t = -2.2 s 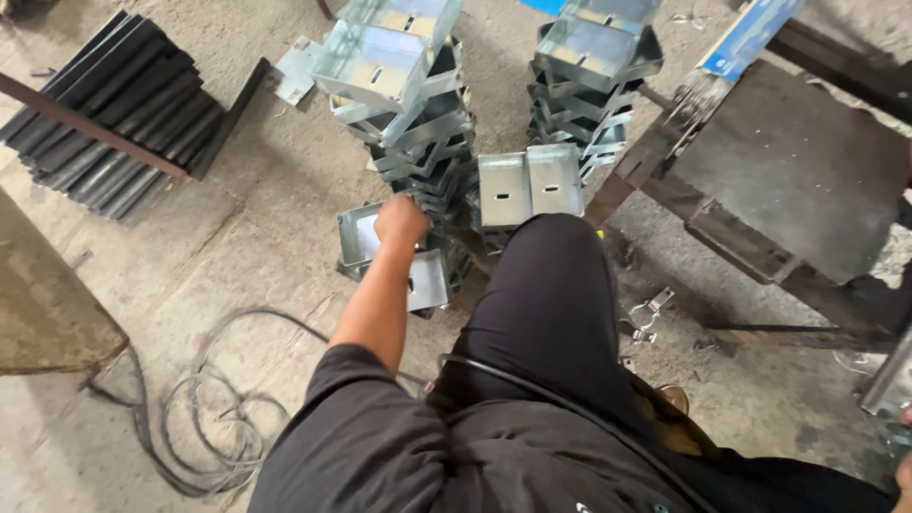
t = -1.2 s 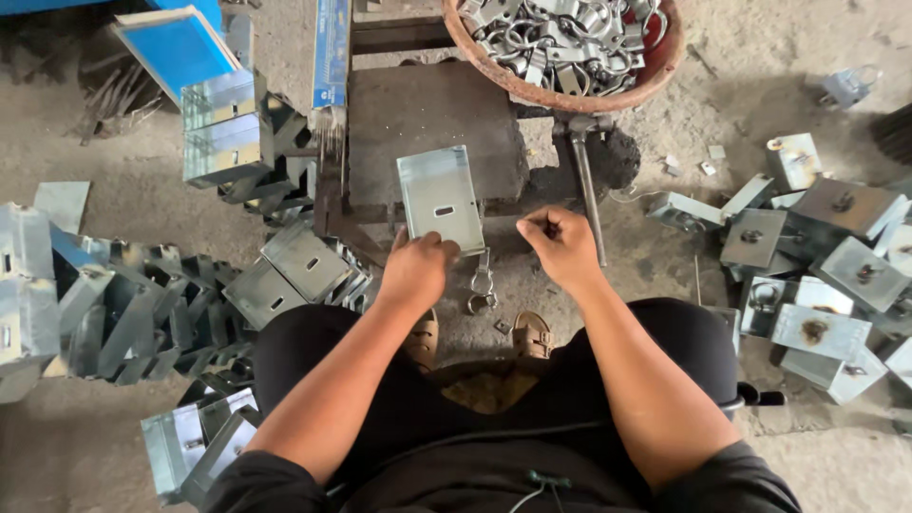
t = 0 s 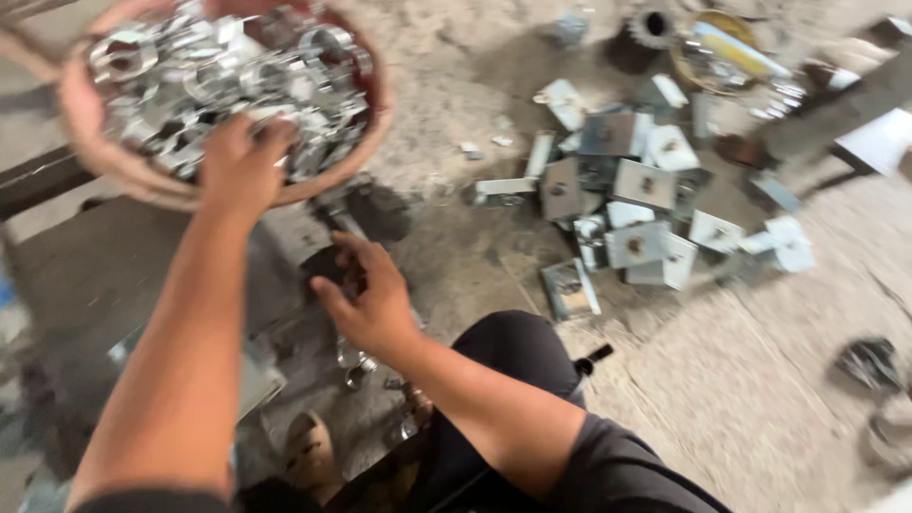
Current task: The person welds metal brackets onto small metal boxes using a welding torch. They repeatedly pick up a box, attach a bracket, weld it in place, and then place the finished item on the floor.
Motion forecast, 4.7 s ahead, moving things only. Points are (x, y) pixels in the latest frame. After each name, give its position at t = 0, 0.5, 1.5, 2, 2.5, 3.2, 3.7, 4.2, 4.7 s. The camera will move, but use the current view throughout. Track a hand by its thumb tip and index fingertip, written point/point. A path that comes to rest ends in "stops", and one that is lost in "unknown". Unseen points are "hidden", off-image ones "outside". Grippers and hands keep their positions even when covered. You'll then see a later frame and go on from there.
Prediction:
slotted galvanized metal box: (245, 373) (245, 373) (245, 373) (245, 373) (245, 373) (216, 364) (166, 312) (173, 310) (172, 300)
metal bracket with ring: (271, 131) (179, 346) (183, 338) (187, 336) (192, 321) (189, 358) (144, 311) (155, 300) (155, 292)
ball-peen hammer: (346, 228) (346, 228) (342, 253) (258, 300) (198, 432) (279, 324) (312, 271) (306, 289) (306, 289)
welding electrode holder with rod and cable: (593, 358) (593, 358) (593, 358) (593, 358) (593, 358) (593, 358) (593, 358) (609, 377) (624, 396)
left hand: (284, 126)/(277, 148) (146, 342)/(158, 337) (144, 305)/(144, 309) (157, 306)/(157, 306) (173, 300)/(166, 309) (150, 340)/(136, 331) (222, 385)/(195, 369) (147, 299)/(139, 292) (147, 291)/(132, 283)
right hand: (316, 287)/(336, 241) (308, 339)/(316, 284) (389, 289)/(385, 249) (369, 359)/(373, 324) (312, 411)/(315, 381) (382, 312)/(381, 280) (390, 275)/(386, 247) (468, 267)/(478, 234) (629, 367)/(608, 384)

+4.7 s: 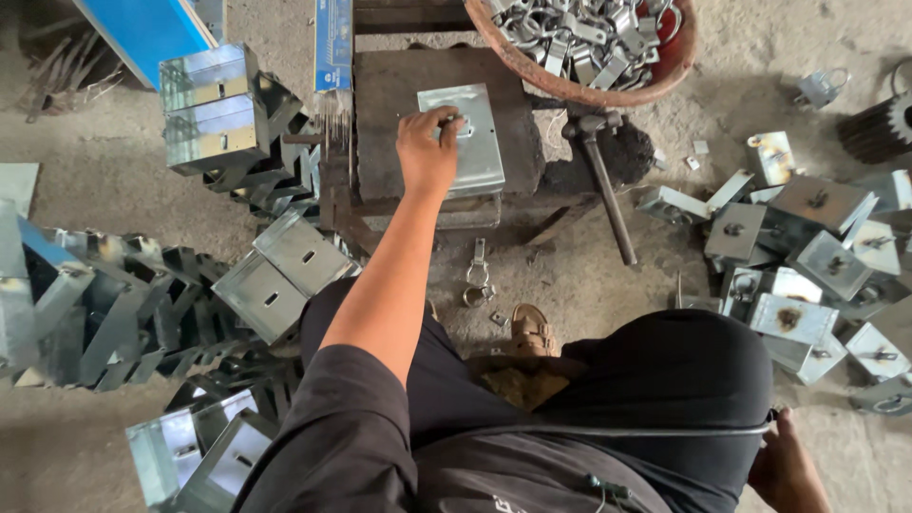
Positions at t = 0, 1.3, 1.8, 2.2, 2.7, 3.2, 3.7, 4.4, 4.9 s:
welding electrode holder with rod and cable: (774, 418) (645, 245) (612, 260) (608, 256) (607, 254) stops
right hand: (781, 400)/(739, 410) (591, 256)/(640, 226) (566, 270)/(605, 242) (562, 271)/(599, 242) stops

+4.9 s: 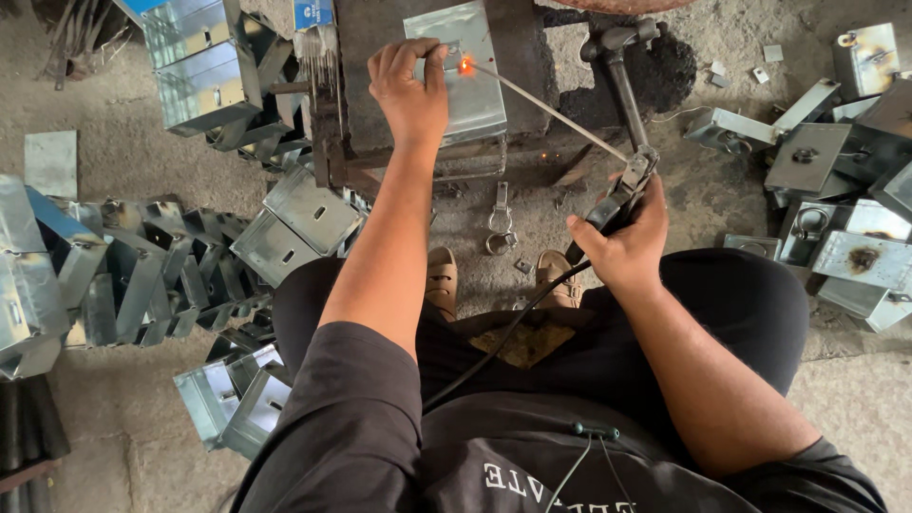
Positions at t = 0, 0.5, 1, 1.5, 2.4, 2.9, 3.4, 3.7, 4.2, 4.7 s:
slotted galvanized metal box: (459, 71) (458, 69) (460, 71) (461, 74) (462, 76) (460, 73) (456, 74) (456, 74) (452, 79) (474, 53)
metal bracket with ring: (455, 57) (455, 57) (456, 58) (457, 58) hidden hidden (454, 56) (454, 56) (444, 64) (444, 23)
welding electrode holder with rod and cable: (616, 202) (614, 202) (625, 199) (627, 197) (622, 196) (622, 194) (668, 178) (690, 169) (678, 171) (684, 180)
left hand: (438, 50)/(434, 47) (434, 55)/(430, 44) (438, 48)/(436, 47) (441, 49)/(436, 47) (441, 54)/(439, 51) (441, 50)/(437, 49) (444, 91)/(389, 76) (522, 124)/(430, 96) (398, 148)/(473, 127) (436, 103)/(418, 62)
right hand: (574, 218)/(616, 184) (570, 217)/(615, 178) (578, 217)/(620, 176) (587, 210)/(625, 174) (584, 210)/(620, 175) (592, 206)/(629, 171) (683, 161)/(700, 133) (704, 148)/(711, 135) (701, 150)/(707, 136) (697, 156)/(710, 140)

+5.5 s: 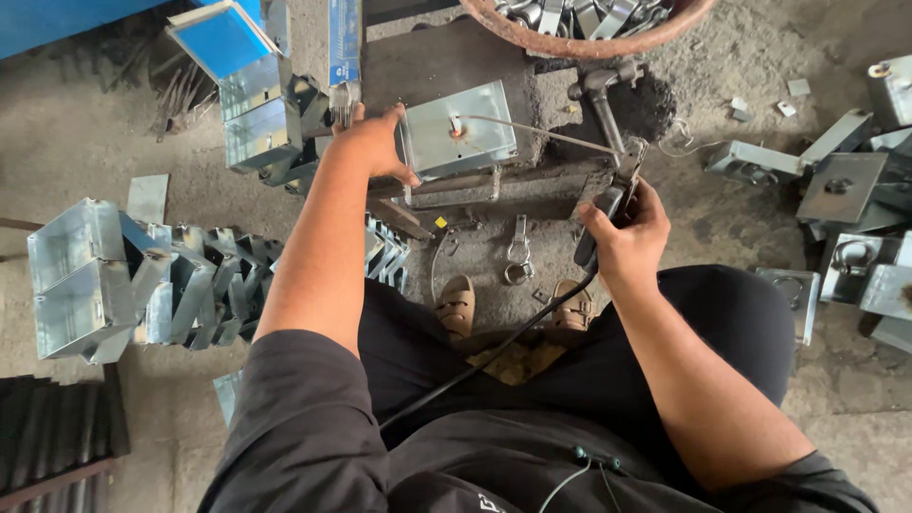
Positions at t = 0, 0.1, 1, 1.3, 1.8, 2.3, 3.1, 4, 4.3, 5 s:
welding electrode holder with rod and cable: (610, 202) (609, 201) (614, 207) (614, 207) (613, 206) (590, 234) (426, 270) stops
left hand: (411, 190)/(399, 105) (411, 190)/(399, 103) (410, 190)/(398, 102) (411, 192)/(398, 101) (411, 192)/(399, 104) (491, 262)/(483, 216) (519, 276)/(520, 243) (515, 279)/(519, 243) (513, 281)/(518, 243) (507, 287)/(515, 248)
right hand: (585, 206)/(611, 181) (585, 207)/(608, 183) (591, 210)/(610, 189) (590, 210)/(609, 196) (591, 210)/(606, 190) (572, 240)/(599, 206) (418, 289)/(409, 251) stops

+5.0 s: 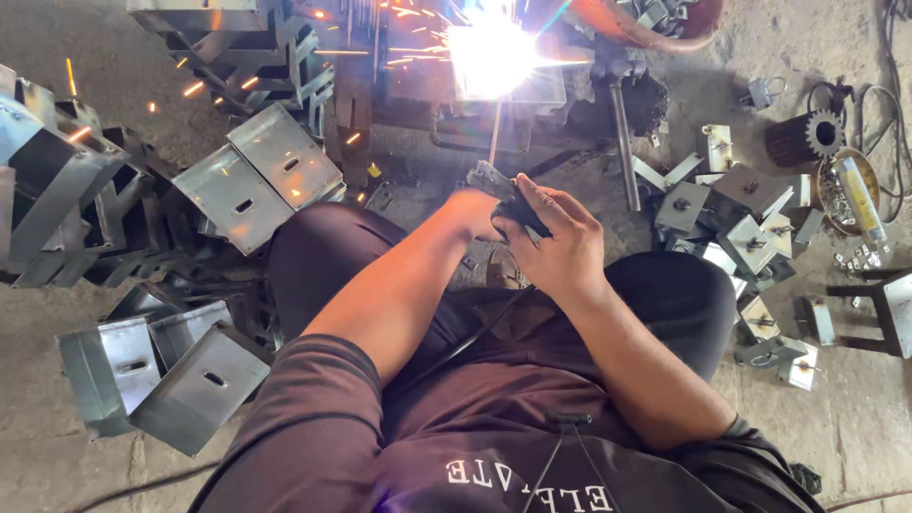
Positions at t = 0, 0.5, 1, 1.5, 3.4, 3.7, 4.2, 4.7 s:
slotted galvanized metal box: (507, 68) (507, 68) (506, 72) (561, 139) hidden hidden (718, 192) (718, 192)
metal bracket with ring: (504, 62) (504, 62) (495, 64) (564, 157) hidden hidden hidden hidden
welding electrode holder with rod and cable: (513, 202) (729, 200) (696, 331) (707, 327) stops
slotted galvanized metal box: (202, 388) (202, 388) hidden hidden (211, 365) (187, 335) (515, 117) (518, 109)
left hand: (507, 244)/(512, 207) (510, 200)/(509, 158) (451, 121)/(476, 8) (578, 138)/(623, 94) (229, 401)/(217, 392) (162, 344)/(162, 333) (465, 114)/(475, 116) (516, 74)/(518, 70)
right hand: (499, 220)/(521, 175) (789, 190)/(751, 174) (714, 327)/(700, 324) (737, 354)/(714, 377) (587, 163)/(589, 172) (604, 150)/(604, 159) (614, 138)/(609, 146) (565, 155)/(566, 140)

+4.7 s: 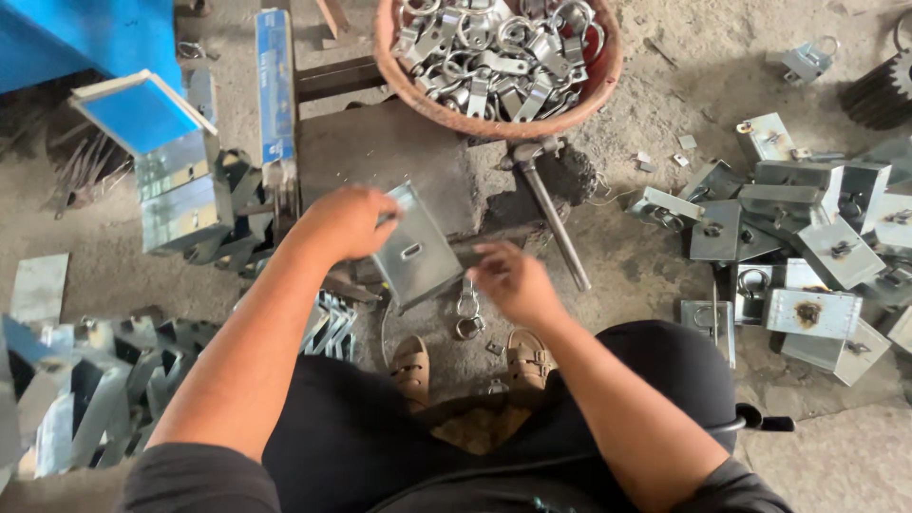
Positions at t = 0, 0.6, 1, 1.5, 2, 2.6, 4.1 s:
ball-peen hammer: (544, 204) (544, 204) (544, 204) (540, 188) (520, 207) hidden (514, 236)
metal bracket with ring: hidden (479, 62) (472, 234) (387, 222) (390, 217) (399, 219) (402, 232)
left hand: (394, 221)/(400, 213) (488, 86)/(463, 73) (471, 198)/(472, 194) (385, 192)/(376, 194) (389, 188)/(382, 190) (394, 193)/(391, 196) (383, 207)/(376, 195)
right hand: (472, 277)/(479, 256) (492, 230)/(508, 196) (497, 254)/(496, 216) (547, 232)/(564, 198) (520, 260)/(534, 242) (656, 447)/(673, 421) (511, 290)/(522, 273)

